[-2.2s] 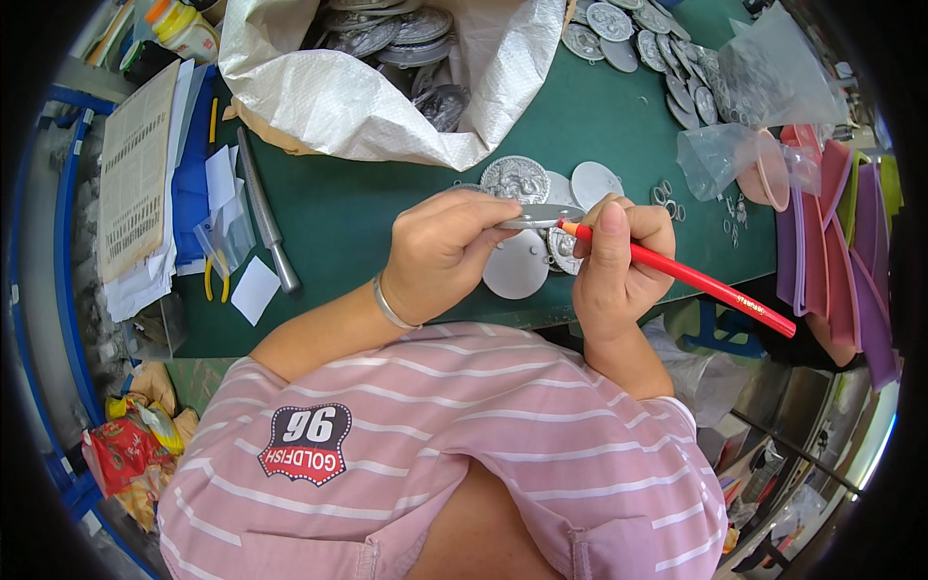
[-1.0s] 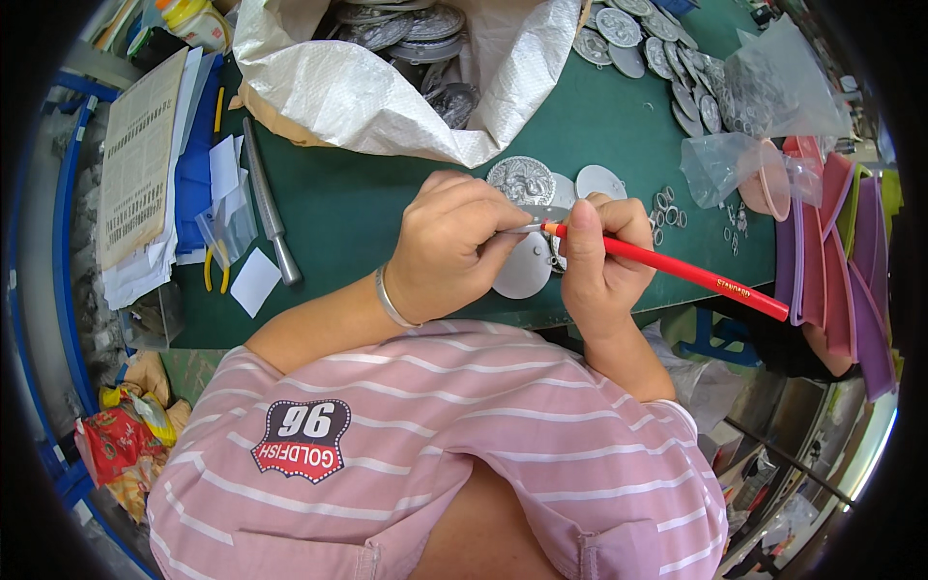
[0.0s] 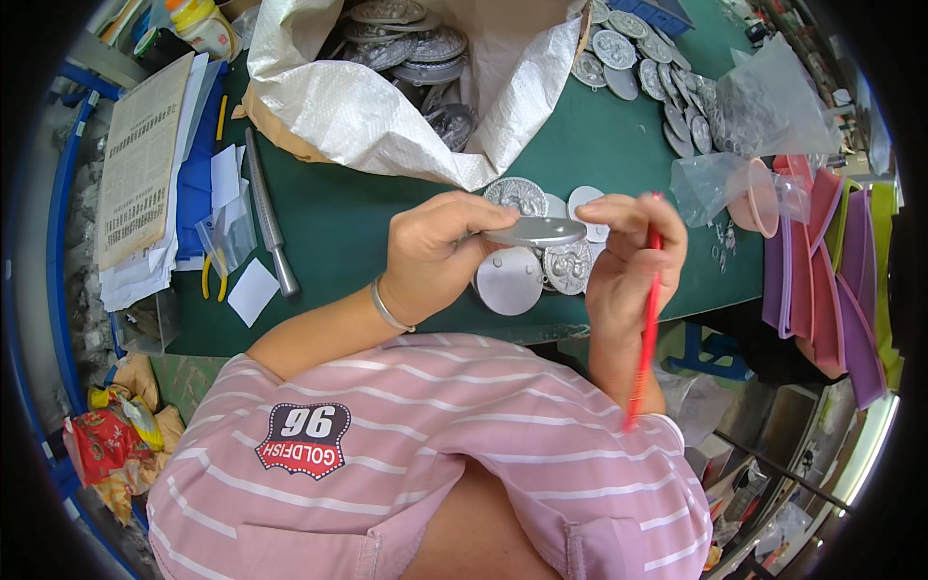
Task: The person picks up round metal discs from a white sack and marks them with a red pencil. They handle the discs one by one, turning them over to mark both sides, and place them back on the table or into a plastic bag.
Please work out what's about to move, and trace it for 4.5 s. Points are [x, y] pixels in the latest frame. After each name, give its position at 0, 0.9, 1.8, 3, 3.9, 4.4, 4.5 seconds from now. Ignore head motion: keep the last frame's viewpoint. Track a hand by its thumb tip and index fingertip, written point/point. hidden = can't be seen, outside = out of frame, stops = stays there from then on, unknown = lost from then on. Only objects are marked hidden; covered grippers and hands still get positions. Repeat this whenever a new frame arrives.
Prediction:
red pencil: [648, 312] [654, 324] [638, 315] [650, 298] [620, 302] [667, 304] [673, 307]
round embossed metal disc: [534, 231] [530, 234] [517, 230] [507, 233] [529, 239] stops
left hand: [490, 234]/[509, 219] [487, 231]/[507, 222] [500, 245]/[508, 232] [503, 244]/[488, 205] [517, 258]/[518, 218] [503, 248]/[511, 226] [504, 248]/[511, 229]
right hand: [660, 247]/[631, 207] [587, 256]/[594, 267] [566, 247]/[572, 257] [574, 232]/[578, 242] [562, 243]/[597, 238] [640, 240]/[636, 209] [643, 251]/[635, 242]

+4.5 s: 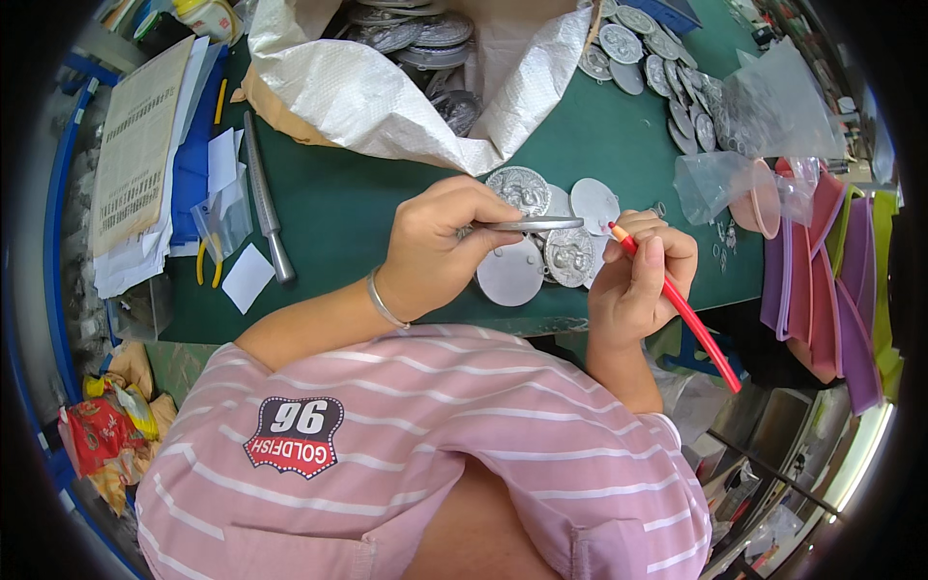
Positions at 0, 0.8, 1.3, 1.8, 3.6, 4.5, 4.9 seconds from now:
red pencil: [679, 302] [587, 290] [644, 255] [674, 257] [650, 208] [610, 317] [619, 310]
round embossed metal disc: [534, 223] [516, 220] [557, 247] [576, 220] outside stops
round embossed metal disc: [594, 62] [594, 62] [594, 62] [594, 62] [608, 149] [558, 233] [562, 227]
left hand: [507, 237]/[515, 217] [513, 238]/[502, 197] [507, 224]/[532, 203] [531, 199]/[525, 202] [534, 204]/[548, 219] [533, 240]/[529, 217] [544, 242]/[533, 220]
right hand: [650, 244]/[642, 234] [552, 222]/[566, 220] [572, 213]/[589, 205] [642, 201]/[607, 214] [630, 145]/[661, 157] [580, 242]/[625, 266] [605, 233]/[624, 243]

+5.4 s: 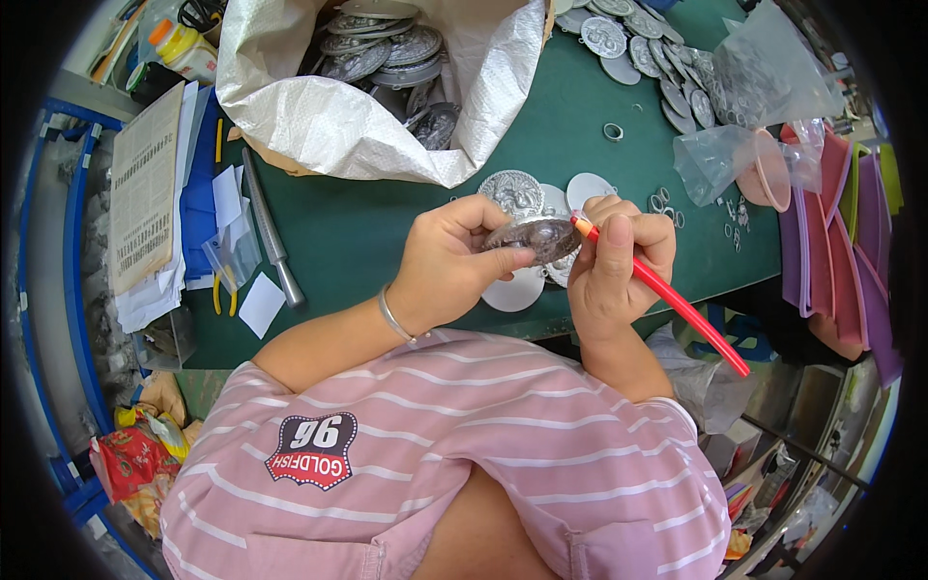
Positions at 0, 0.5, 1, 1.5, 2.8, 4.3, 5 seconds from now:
red pencil: [663, 289] [658, 287] [654, 283] [653, 279] [646, 277] [648, 283] [647, 275]
round embossed metal disc: [531, 241] [527, 246] [524, 248] [521, 250] [509, 245] [504, 245] [483, 245]
left hand: [529, 256]/[515, 243] [530, 263]/[514, 252] [527, 267]/[513, 255] [524, 269]/[512, 258] [527, 259]/[507, 247] [524, 261]/[508, 244] [509, 255]/[514, 239]
right hand: [610, 224]/[616, 235] [589, 208]/[596, 226] [586, 208]/[592, 226] [584, 208]/[590, 231] [575, 201]/[583, 220] [585, 214]/[595, 229] [562, 219]/[575, 241]

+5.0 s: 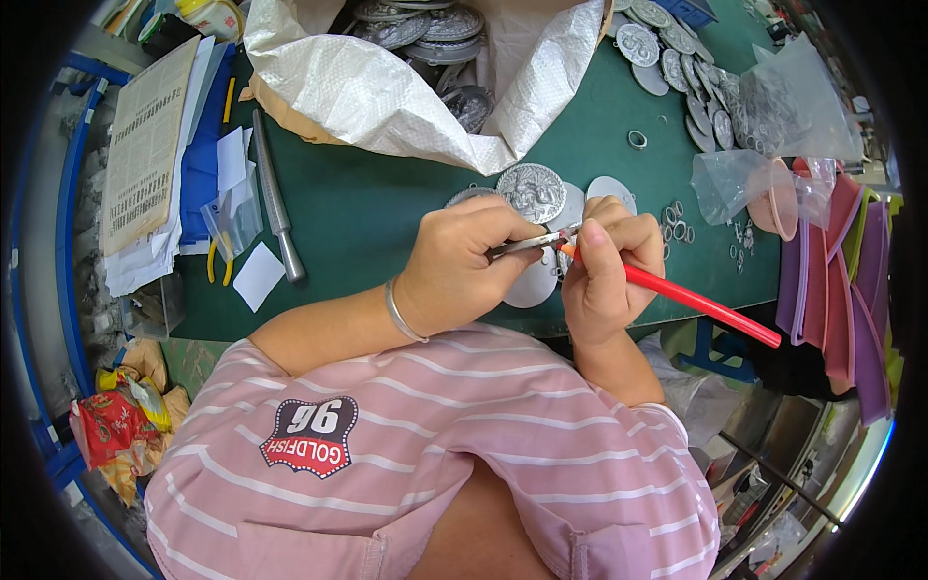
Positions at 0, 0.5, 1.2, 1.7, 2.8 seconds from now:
red pencil: [671, 290] [654, 293] [667, 285] [659, 263] [689, 277]
round embossed metal disc: [532, 242] [525, 241] [582, 224] [576, 249] [570, 222]
left hand: [531, 251]/[540, 236] [519, 239]/[535, 225] [533, 248]/[538, 212] [546, 249]/[561, 211] [528, 198]/[534, 195]
right hand: [595, 223]/[605, 246] [554, 221]/[572, 248] [612, 234]/[648, 232] [592, 209]/[606, 210] [672, 202]/[648, 200]

